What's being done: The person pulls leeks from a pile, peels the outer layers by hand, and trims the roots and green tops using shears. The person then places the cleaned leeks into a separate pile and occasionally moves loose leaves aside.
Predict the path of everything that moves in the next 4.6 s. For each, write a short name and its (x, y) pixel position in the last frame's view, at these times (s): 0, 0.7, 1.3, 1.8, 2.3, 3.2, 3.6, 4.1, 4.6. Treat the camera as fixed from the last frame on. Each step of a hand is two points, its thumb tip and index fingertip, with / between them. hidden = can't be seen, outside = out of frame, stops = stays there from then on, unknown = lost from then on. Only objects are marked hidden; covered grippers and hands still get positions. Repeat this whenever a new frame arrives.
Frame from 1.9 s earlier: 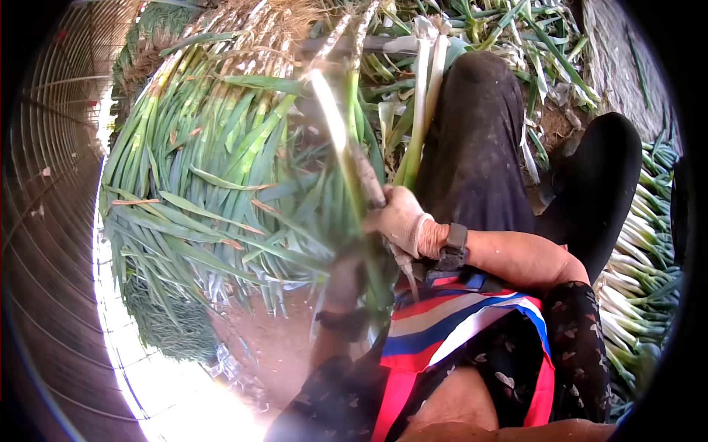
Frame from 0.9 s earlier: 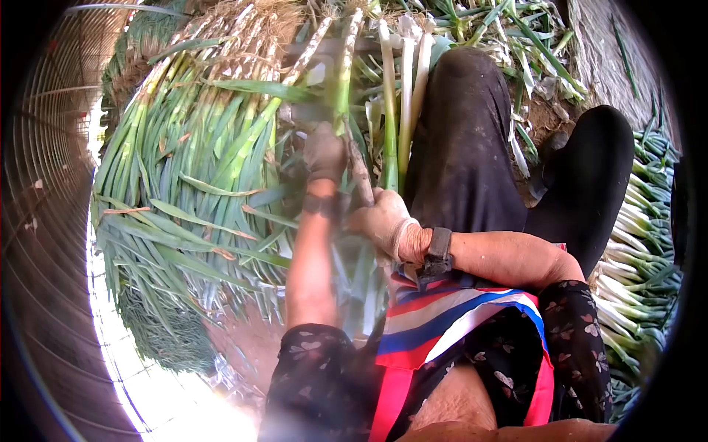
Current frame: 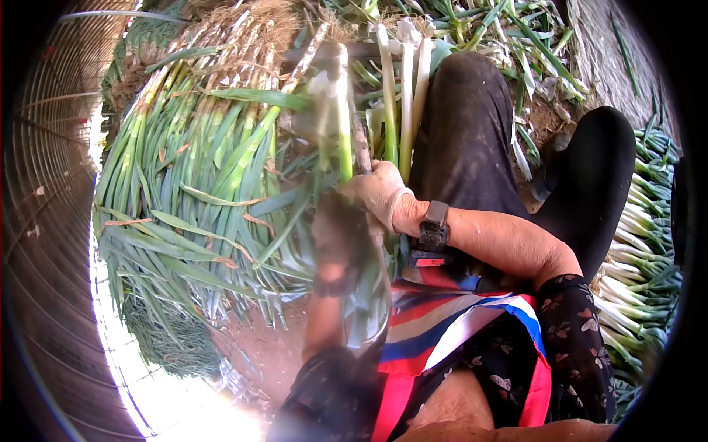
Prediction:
metal shears: (365, 168) (343, 131) (345, 145) (413, 172) (420, 185) (337, 208) (350, 211) (356, 195) (346, 194)
leek: (345, 168) (332, 168) (325, 162) (389, 179) (396, 182) (374, 169) stops
leek: (263, 127) (263, 127) (263, 127) (263, 127) (263, 127) (273, 135) (319, 136) (328, 151) (327, 194)
left hand: (354, 211)/(345, 204) (337, 208)/(339, 202) (338, 214)/(337, 200) (380, 235)/(374, 220) (378, 239)/(372, 222) (269, 147)/(263, 141) (321, 151)/(312, 148) (328, 170)/(318, 169) (335, 219)/(324, 213)
right hand: (344, 187)/(352, 184) (322, 129)/(331, 134) (332, 153)/(335, 157) (388, 190)/(395, 186) (394, 203)/(399, 208) (330, 232)/(341, 219) (342, 245)/(351, 227) (343, 221)/(348, 217) (335, 224)/(339, 216)

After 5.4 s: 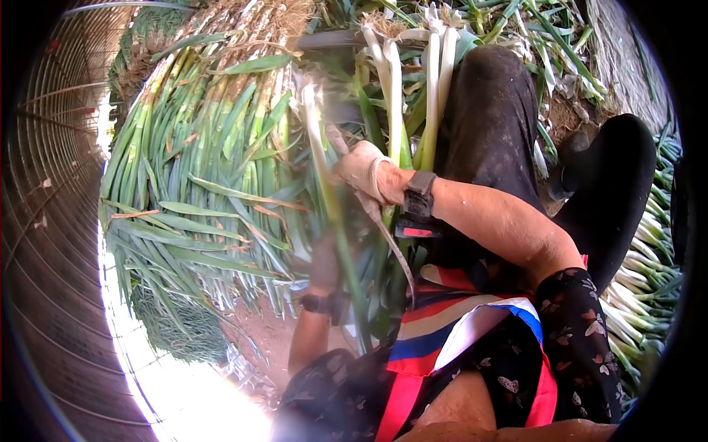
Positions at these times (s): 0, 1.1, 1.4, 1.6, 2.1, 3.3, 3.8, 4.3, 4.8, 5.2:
metal shears: (348, 166) (459, 181) (364, 154) (340, 186) (345, 186) (354, 207) (356, 205) (352, 216) (352, 193) (353, 206)
leek: (332, 208) (433, 174) (413, 176) stops
leek: hidden hidden hidden hidden hidden (302, 135) (302, 135) (318, 148) (325, 178) (332, 190)
left hand: (330, 228)/(346, 235) (423, 188)/(418, 181) (331, 187)/(325, 171) (250, 139)/(243, 137) (270, 136)/(249, 140) (293, 78)/(302, 85) (290, 143)/(283, 143) (318, 158)/(315, 160) (351, 194)/(336, 196) (349, 217)/(340, 209)
right hand: (335, 175)/(350, 177) (424, 198)/(419, 182) (344, 194)/(351, 188) (337, 209)/(331, 197) (337, 215)/(342, 206) (339, 232)/(350, 218) (345, 229)/(354, 229) (339, 239)/(348, 234) (338, 218)/(346, 218) (337, 238)/(347, 230)

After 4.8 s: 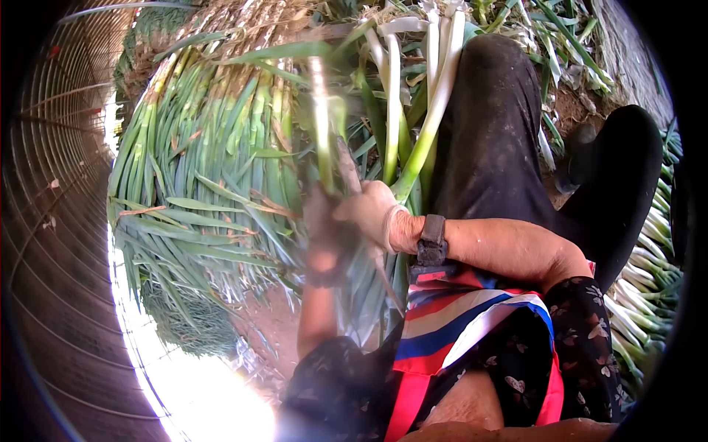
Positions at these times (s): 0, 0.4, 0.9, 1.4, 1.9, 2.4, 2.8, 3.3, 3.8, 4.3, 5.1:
metal shears: (353, 186) (353, 199) (353, 197) (346, 148) (353, 181) (360, 166) (365, 156) (443, 162) (351, 139) (353, 140) (370, 157)
leek: (325, 171) (334, 183) (337, 182) (343, 186) (309, 180) (343, 192) (345, 218) (414, 158) (395, 145) stops
leek: hidden hidden hidden hidden hidden hidden hidden hidden (280, 128) (282, 106) (311, 128)
left hand: (352, 186)/(338, 189) (352, 209)/(344, 201) (351, 204)/(338, 195) (346, 200)/(332, 191) (325, 204)/(323, 197) (346, 220)/(354, 214) (342, 230)/(348, 229) (411, 162)/(414, 155) (322, 163)/(316, 152) (282, 121)/(265, 117) (324, 144)/(303, 128)
right hand: (338, 210)/(348, 210) (338, 230)/(349, 223) (337, 224)/(346, 211) (328, 172)/(341, 170) (338, 207)/(343, 202) (341, 189)/(342, 187) (348, 182)/(355, 184) (409, 180)/(414, 184) (336, 163)/(337, 165) (338, 170)/(343, 174) (348, 182)/(355, 174)

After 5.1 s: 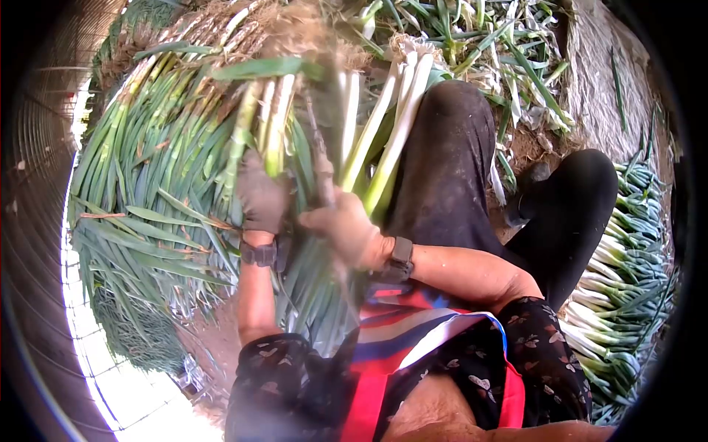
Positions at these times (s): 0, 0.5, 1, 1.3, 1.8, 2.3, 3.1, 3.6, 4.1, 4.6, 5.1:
metal shears: (326, 190) (319, 204) (323, 208) (329, 211) (311, 240) (307, 254) (328, 229) (330, 233) (328, 232) (321, 203) (337, 185)
leek: (273, 157) (289, 152) (282, 149) (300, 151) (287, 175) (282, 170) (301, 178) (301, 178) (250, 196) (287, 166) (298, 166)
loose green leaf: (263, 69) (302, 67) (296, 35) (321, 50) (321, 50) (321, 50) hidden hidden hidden hidden hidden
dry brown leaf strip: hidden hidden hidden hidden hidden hidden hidden (240, 203) (163, 194) hidden hidden
left hand: (284, 173)/(266, 155) (289, 170)/(268, 153) (277, 162)/(280, 154) (303, 172)/(290, 155) (289, 200)/(271, 187) (265, 188)/(255, 186) (291, 205)/(282, 173) (205, 174)/(212, 170) (101, 179)/(110, 168) (276, 177)/(270, 167) (301, 193)/(301, 185)
right hand: (304, 212)/(311, 205) (302, 229)/(309, 225) (307, 232)/(312, 228) (311, 238)/(317, 235) (302, 273)/(312, 270) (300, 291)/(313, 289) (315, 257)/(327, 249) (314, 257)/(327, 253) (312, 258)/(323, 254) (303, 226)/(314, 221) (316, 205)/(323, 204)

